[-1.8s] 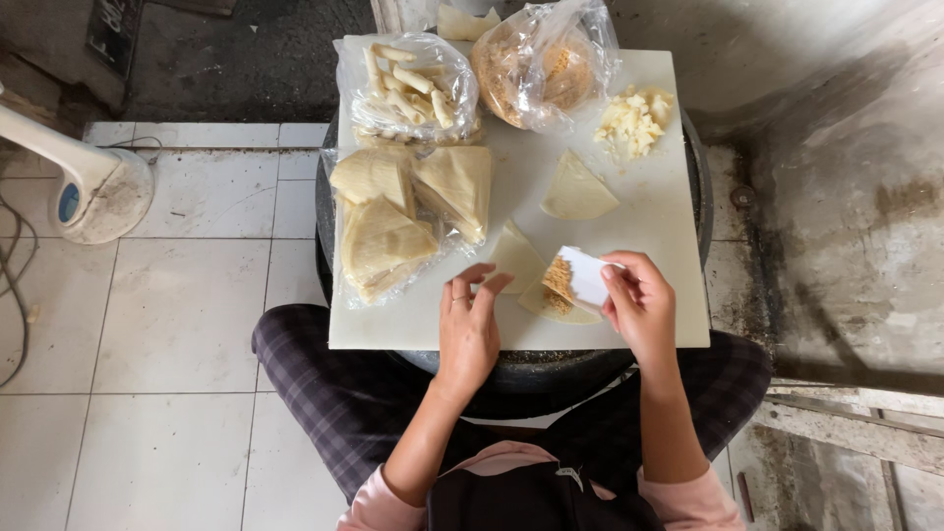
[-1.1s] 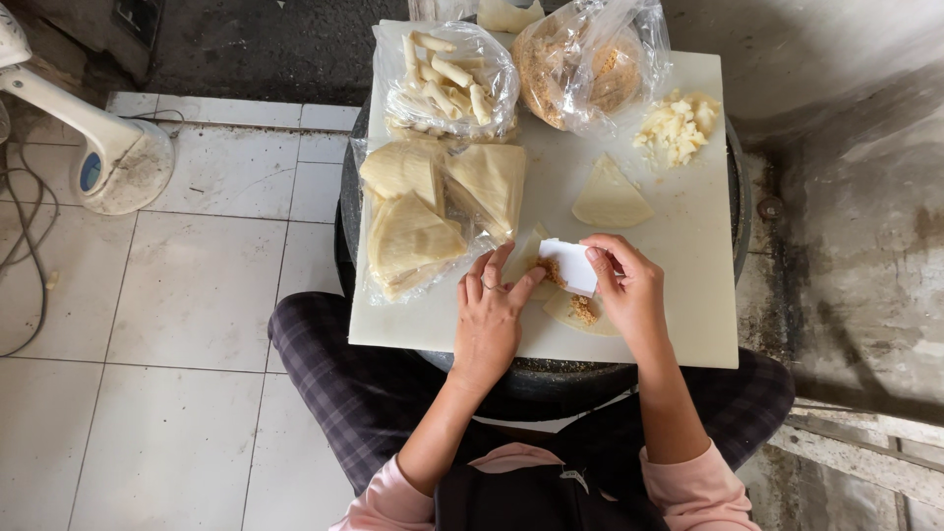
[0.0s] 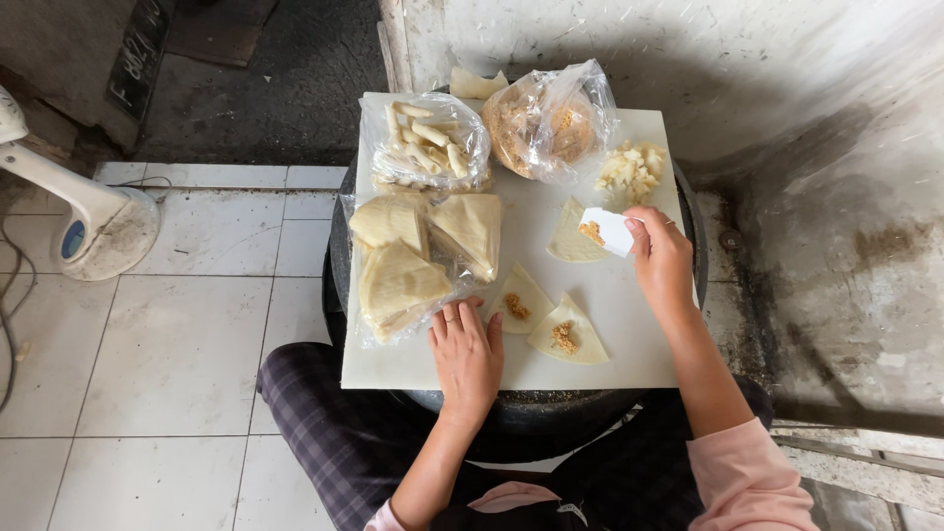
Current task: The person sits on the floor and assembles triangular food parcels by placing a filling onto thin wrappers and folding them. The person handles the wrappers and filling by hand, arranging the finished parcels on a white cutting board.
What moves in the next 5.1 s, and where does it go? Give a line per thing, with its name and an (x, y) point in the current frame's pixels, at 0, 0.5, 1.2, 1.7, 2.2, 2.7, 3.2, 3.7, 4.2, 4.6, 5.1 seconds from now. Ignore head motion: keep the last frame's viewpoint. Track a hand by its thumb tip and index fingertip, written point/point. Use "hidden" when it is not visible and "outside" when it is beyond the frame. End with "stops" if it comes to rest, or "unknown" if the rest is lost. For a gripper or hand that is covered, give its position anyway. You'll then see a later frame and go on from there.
white paper scoop: (608, 232) (593, 235) (656, 276) (659, 290) stops
left hand: (497, 315)/(476, 301) (499, 319)/(485, 320) (524, 330)/(506, 325) (540, 340)/(525, 334) (540, 339)/(528, 340) (535, 357)/(526, 352) (550, 373)/(546, 352) (549, 348)/(546, 348) (549, 346)/(547, 341) (553, 340)/(545, 339) (553, 349)/(548, 347)
right hand: (629, 219)/(628, 213) (627, 243)/(623, 233) (684, 267)/(685, 255) (600, 345)/(601, 332) (593, 348)/(571, 322) (608, 358)/(602, 340) (584, 363)/(592, 349) (570, 360)/(566, 346) (571, 347)/(573, 342) (568, 342)/(571, 337) (573, 350)/(572, 341)

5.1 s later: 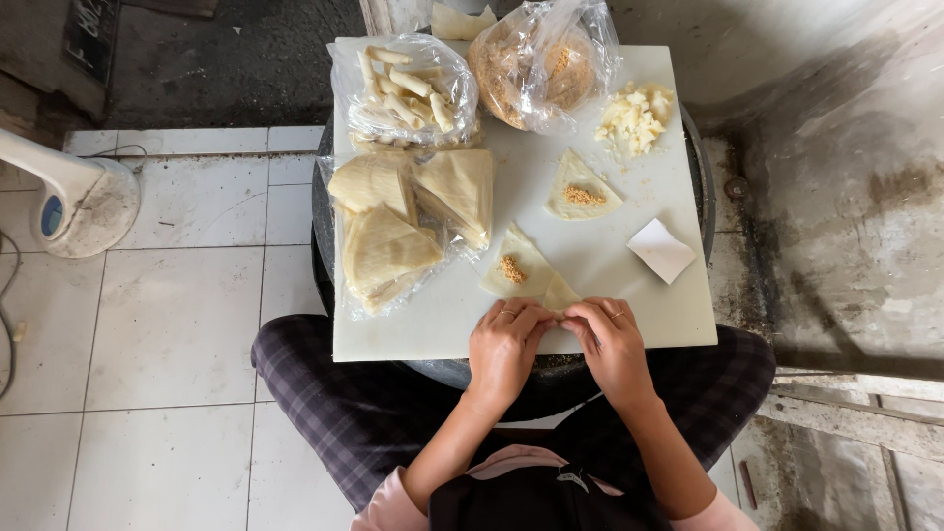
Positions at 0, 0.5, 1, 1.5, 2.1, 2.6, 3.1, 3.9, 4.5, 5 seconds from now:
thin pastry wrapper with filling: (559, 310) (557, 313) (557, 283) (504, 146) (429, 105) stops
left hand: (550, 317)/(545, 315) (552, 317)/(536, 315) (483, 289)/(462, 275) (497, 291)/(481, 296) (492, 295)/(479, 289) (506, 313)/(494, 292) (497, 294)/(481, 279) (495, 294)/(484, 283) (495, 294)/(483, 285) (504, 311)/(494, 288)
right hand: (571, 318)/(570, 308) (575, 321)/(570, 308) (591, 301)/(561, 254) (522, 167)/(532, 149) (545, 252)/(559, 242) (529, 292)/(540, 260) (532, 283)/(502, 242) (551, 294)/(521, 245) (556, 289)/(536, 248) (548, 288)/(557, 277)

